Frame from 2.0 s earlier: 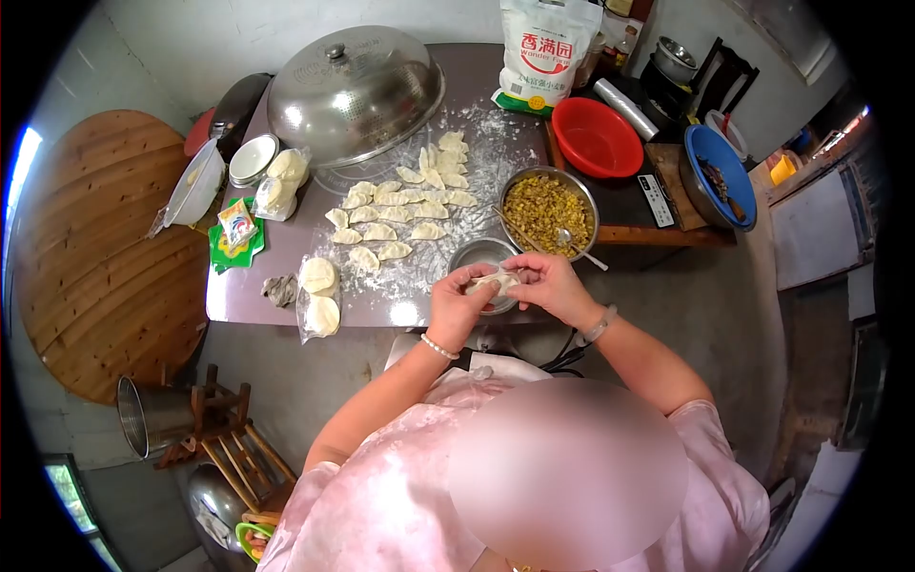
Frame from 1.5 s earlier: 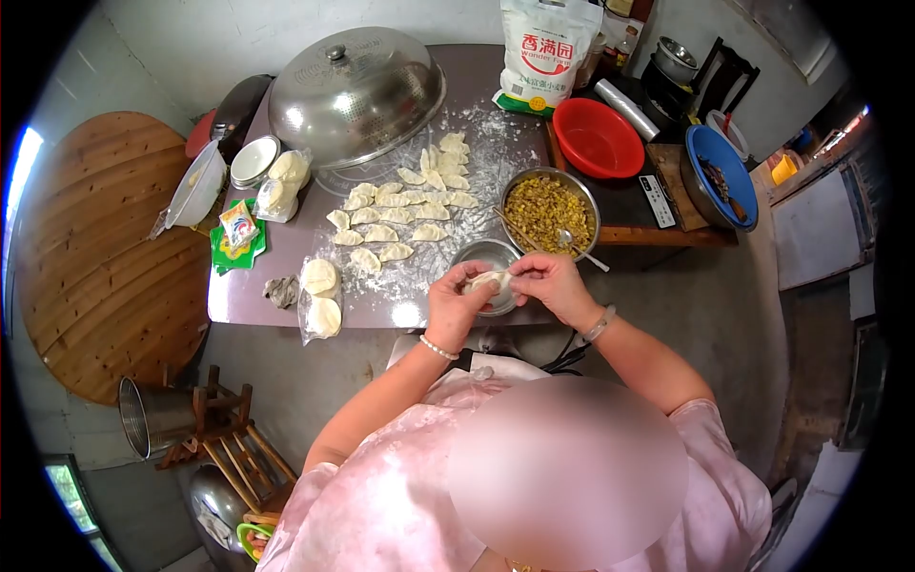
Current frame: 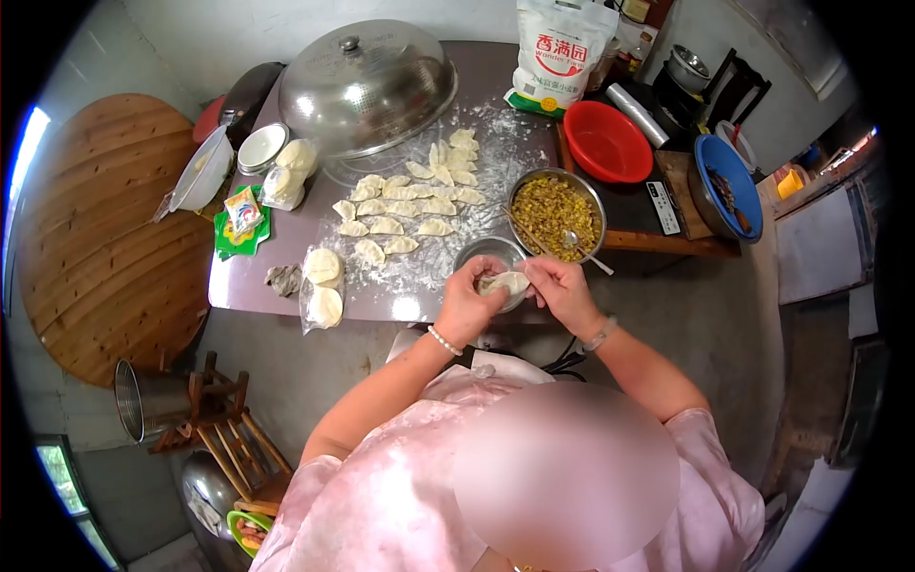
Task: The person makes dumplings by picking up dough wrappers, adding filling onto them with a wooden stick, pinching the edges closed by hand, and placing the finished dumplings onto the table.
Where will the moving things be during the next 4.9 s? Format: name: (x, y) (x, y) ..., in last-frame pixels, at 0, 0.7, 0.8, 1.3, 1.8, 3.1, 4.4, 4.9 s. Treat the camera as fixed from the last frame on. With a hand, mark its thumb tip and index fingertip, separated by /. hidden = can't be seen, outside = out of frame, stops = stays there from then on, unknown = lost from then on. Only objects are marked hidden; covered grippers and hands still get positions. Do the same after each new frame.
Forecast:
left hand: (505, 287)/(500, 270) (510, 284)/(507, 277) (511, 284)/(508, 278) (513, 290)/(506, 251) (507, 287)/(505, 263) (496, 284)/(494, 279) (490, 279)/(489, 274) (490, 287)/(488, 282)
right hand: (524, 279)/(521, 276) (519, 278)/(521, 273) (519, 281)/(520, 274) (518, 282)/(513, 267) (528, 278)/(521, 266) (507, 286)/(508, 281) stops

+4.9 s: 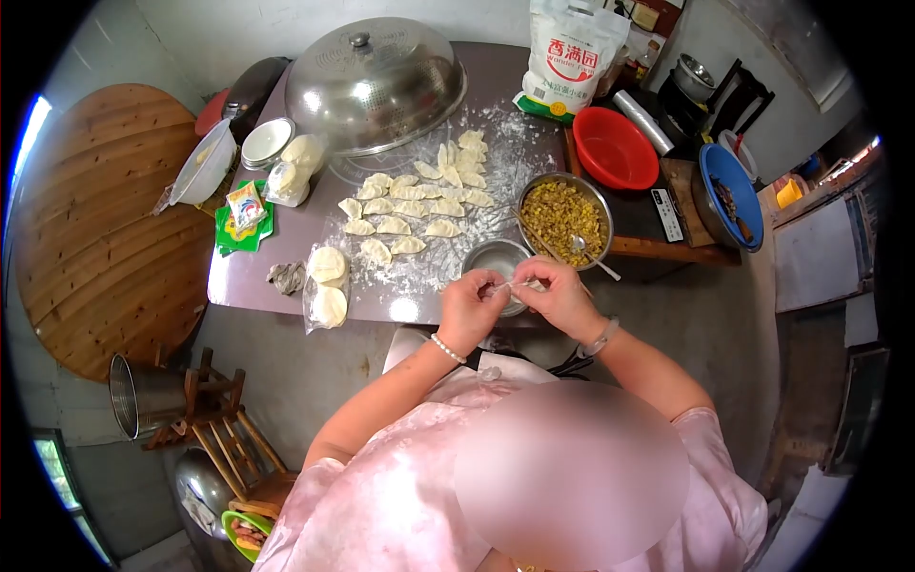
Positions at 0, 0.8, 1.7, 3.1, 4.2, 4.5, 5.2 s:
pleated dumpling: (523, 287) (519, 293) (500, 266) (413, 212) stops
left hand: (503, 291)/(501, 285) (500, 280)/(498, 273) (508, 286)/(504, 274) (421, 256)/(423, 257) (330, 300)/(336, 292) (333, 299)/(337, 294) (324, 295)/(324, 289)
right hand: (516, 289)/(518, 279) (512, 283)/(507, 282) (496, 262)/(495, 246) (541, 266)/(537, 267) (549, 266)/(544, 262) (550, 268)/(545, 264) (542, 267)/(538, 264)

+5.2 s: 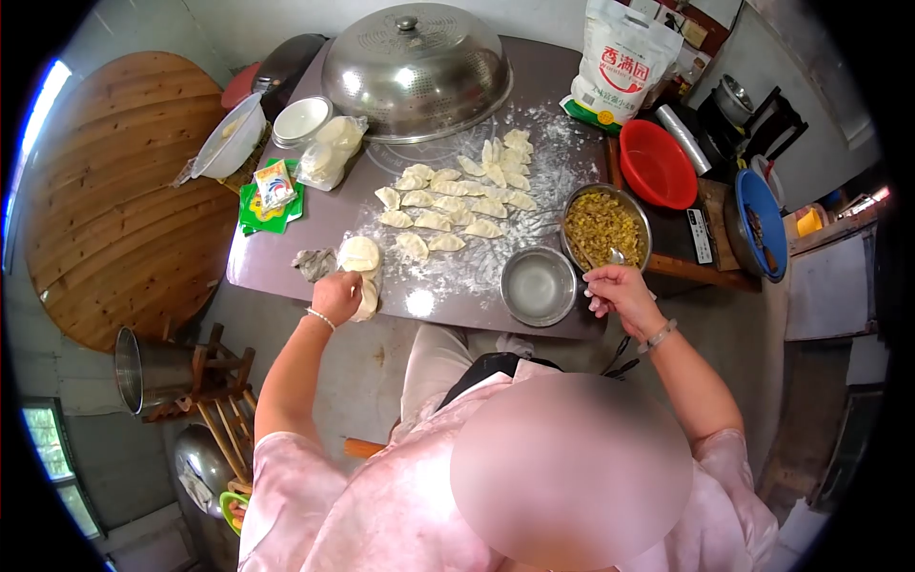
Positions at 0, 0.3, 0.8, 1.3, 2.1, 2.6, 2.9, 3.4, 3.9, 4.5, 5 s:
round dough wrapper: (365, 296) (368, 270) (508, 284) (506, 275) (506, 286) (506, 290) (509, 290) (531, 281) (547, 283) (545, 286) hidden
metal spoon: (620, 260) (620, 260) (620, 260) (620, 260) (629, 271) (651, 259) (634, 269) (637, 266) (636, 275) (635, 277) (623, 270)
left hand: (356, 288)/(356, 281) (365, 259)/(367, 245) (500, 263)/(503, 242) (489, 251)/(526, 257) (495, 269)/(509, 261) (490, 266)/(510, 263) (495, 268)/(512, 265) (511, 253)/(535, 254) (530, 253)/(552, 256) (529, 257)/(550, 257) unknown
right hand: (591, 284)/(586, 280) (571, 279)/(564, 274) (515, 277)/(508, 267) (508, 303)/(506, 293) (634, 283)/(642, 277) (661, 269)/(661, 270) (641, 273)/(641, 277) (647, 267)/(644, 271) (650, 278)/(646, 281) (650, 278)/(647, 282) (633, 271)/(630, 281)

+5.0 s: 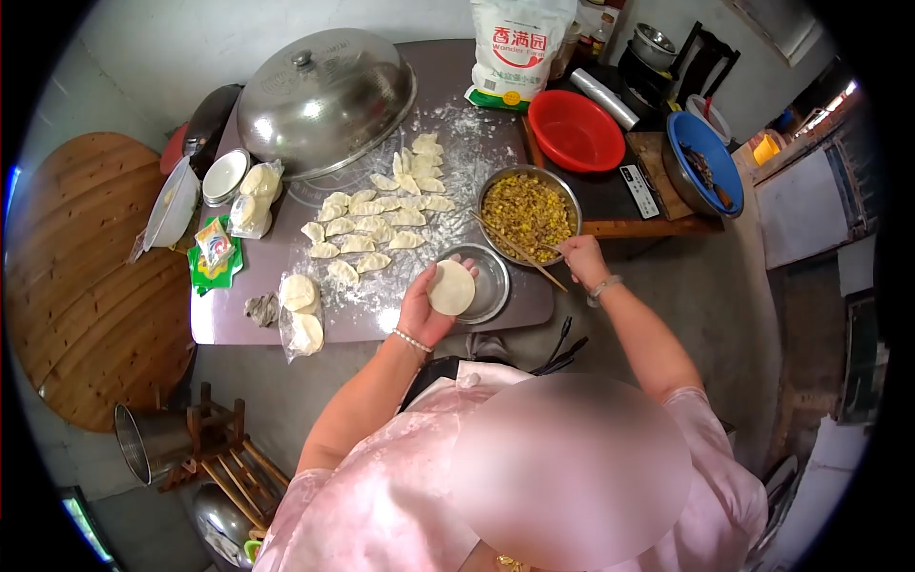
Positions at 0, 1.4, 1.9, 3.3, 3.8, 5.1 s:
round dough wrapper: hidden (457, 273) (465, 248) (465, 256) (461, 256) (405, 295)
metal spoon: (552, 247) (564, 242) (495, 250) (476, 264) (476, 262) (529, 270)
right hand: (562, 246)/(561, 257) (582, 241)/(579, 247) (530, 246)/(527, 246) (528, 276)/(511, 259) (527, 260)/(520, 251) (528, 263)/(521, 264)

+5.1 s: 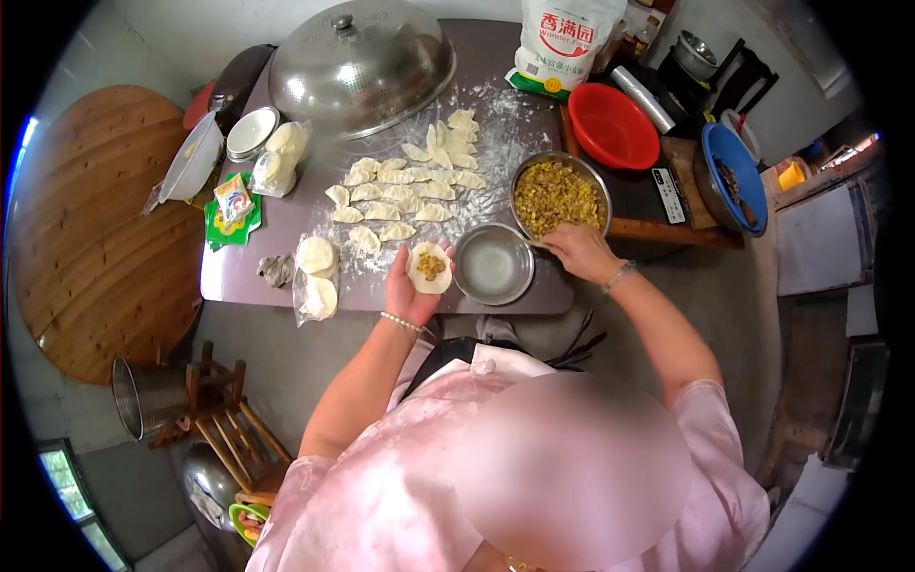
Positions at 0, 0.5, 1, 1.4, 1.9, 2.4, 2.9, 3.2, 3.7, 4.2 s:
round dough wrapper: (429, 267) (459, 266) (478, 262) (471, 254) (461, 250) (465, 248) (472, 244) (473, 245) (462, 254) (476, 262)
wooden stick: (548, 247) (534, 260) (530, 261) (537, 268) (536, 269) (533, 268) (518, 280) (519, 285) (526, 274) (530, 268)
left hand: (400, 246)/(432, 239) (430, 239)/(466, 236) (450, 232)/(489, 231) (439, 228)/(480, 225) (427, 226)/(467, 221) (429, 224)/(470, 218) (433, 218)/(477, 211) (435, 218)/(480, 212) (421, 228)/(469, 225) (439, 229)/(489, 233)
right hand: (558, 249)/(551, 249) (557, 265)/(552, 265) (564, 274)/(557, 266) (572, 278)/(565, 271) (558, 274)/(555, 275) (572, 277)/(563, 271) (557, 284)/(546, 278) (560, 288)/(551, 280) (551, 276)/(547, 277) (568, 278)/(561, 270)

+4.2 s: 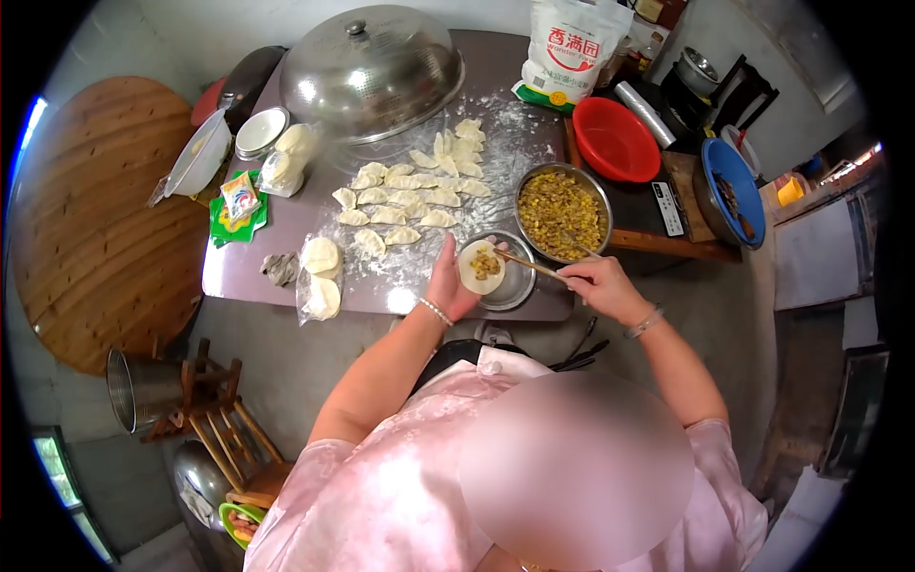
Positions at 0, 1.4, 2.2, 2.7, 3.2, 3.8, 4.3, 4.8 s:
round dough wrapper: (480, 266) (470, 245) (464, 250) (479, 249) (443, 249) (455, 252) (475, 256) (492, 256)
wooden stick: (538, 267) (521, 281) (536, 276) (517, 278) (529, 270) (518, 271) (525, 276) hidden
left hand: (446, 233)/(494, 238) (423, 221)/(475, 214) (418, 228)/(469, 219) (433, 223)/(486, 217) (398, 227)/(448, 217) (408, 228)/(461, 218) (431, 225)/(484, 222) (451, 224)/(504, 220)
right hand: (570, 283)/(563, 276) (558, 289)/(549, 286) (574, 283)/(565, 279) (554, 287)/(545, 280) (557, 283)/(553, 282) (514, 271)/(520, 268) (534, 256)/(527, 248) (521, 283)/(514, 274)

